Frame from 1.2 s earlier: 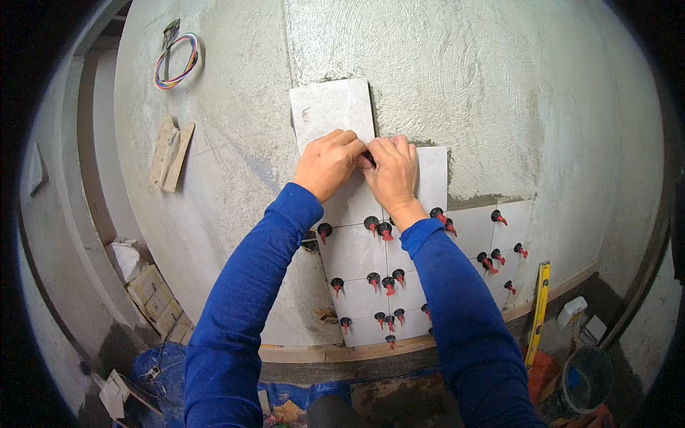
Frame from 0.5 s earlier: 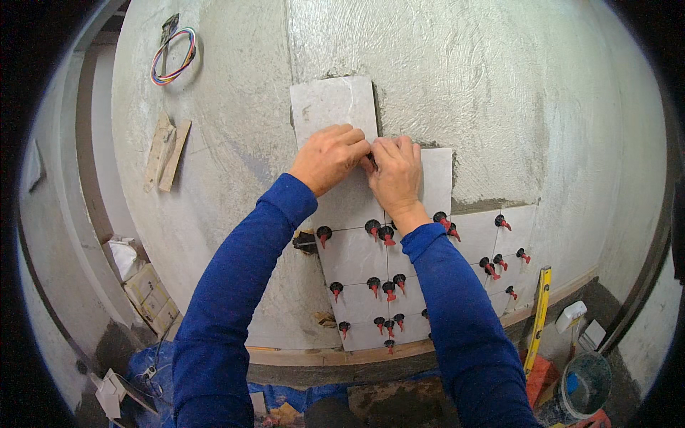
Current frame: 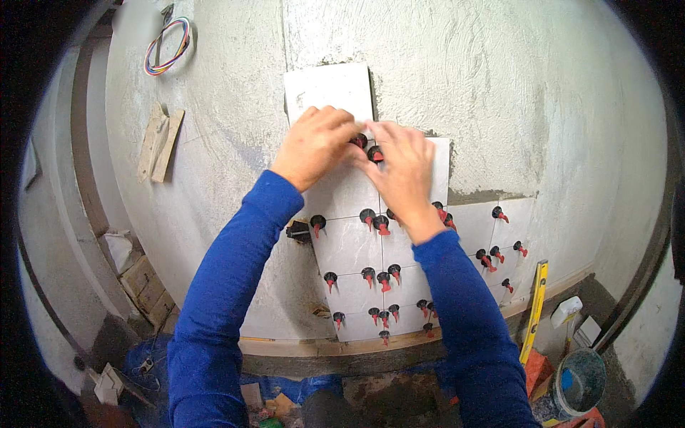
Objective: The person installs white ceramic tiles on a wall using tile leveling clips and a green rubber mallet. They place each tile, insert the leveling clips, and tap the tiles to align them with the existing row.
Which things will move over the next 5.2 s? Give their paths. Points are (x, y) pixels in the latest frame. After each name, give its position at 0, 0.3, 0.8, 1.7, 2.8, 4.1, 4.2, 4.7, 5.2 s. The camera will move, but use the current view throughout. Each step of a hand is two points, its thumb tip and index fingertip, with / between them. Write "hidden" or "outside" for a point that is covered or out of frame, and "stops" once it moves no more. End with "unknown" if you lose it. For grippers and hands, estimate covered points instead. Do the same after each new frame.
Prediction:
green rubber mallet: (271, 424) (271, 424) (271, 424) (271, 424) (271, 424) (303, 211) (339, 161) (309, 17) (325, 30)
left hand: (355, 148)/(352, 126) (252, 132)/(259, 128) (275, 141)/(261, 131) (297, 147)/(270, 130) (232, 209)/(227, 194) (355, 300)/(349, 278) (358, 254)/(353, 230) (292, 101)/(284, 86) (301, 110)/(286, 87)
right hand: (369, 160)/(378, 132) (417, 333)/(425, 323) (411, 404)/(412, 400) (405, 406)/(409, 403) (528, 412)/(533, 409) (349, 326)/(349, 272) (385, 288)/(394, 230) (452, 49)/(430, 13) (439, 30)/(416, 13)

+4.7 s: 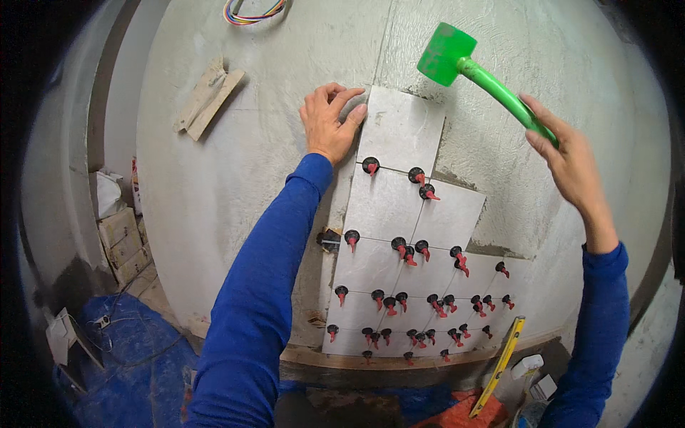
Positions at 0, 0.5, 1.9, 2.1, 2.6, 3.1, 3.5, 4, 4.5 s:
green rubber mallet: (474, 71) (460, 76) (435, 49) (428, 73) (425, 73) (457, 69) (449, 79) (437, 69) (501, 78)
left hand: (366, 113)/(361, 95) (369, 125)/(364, 96) (372, 127)/(363, 101) (372, 126)/(362, 101) (373, 127)/(363, 101) (370, 126)/(360, 100) (370, 127)/(358, 100) (372, 127)/(361, 101) (364, 117)/(355, 103)
right hand: (530, 133)/(525, 96) (521, 109)/(507, 85) (500, 86)/(491, 64) (496, 95)/(483, 73) (494, 97)/(481, 75) (518, 108)/(511, 87) (509, 105)/(498, 80) (506, 100)/(497, 78) (548, 166)/(552, 136)

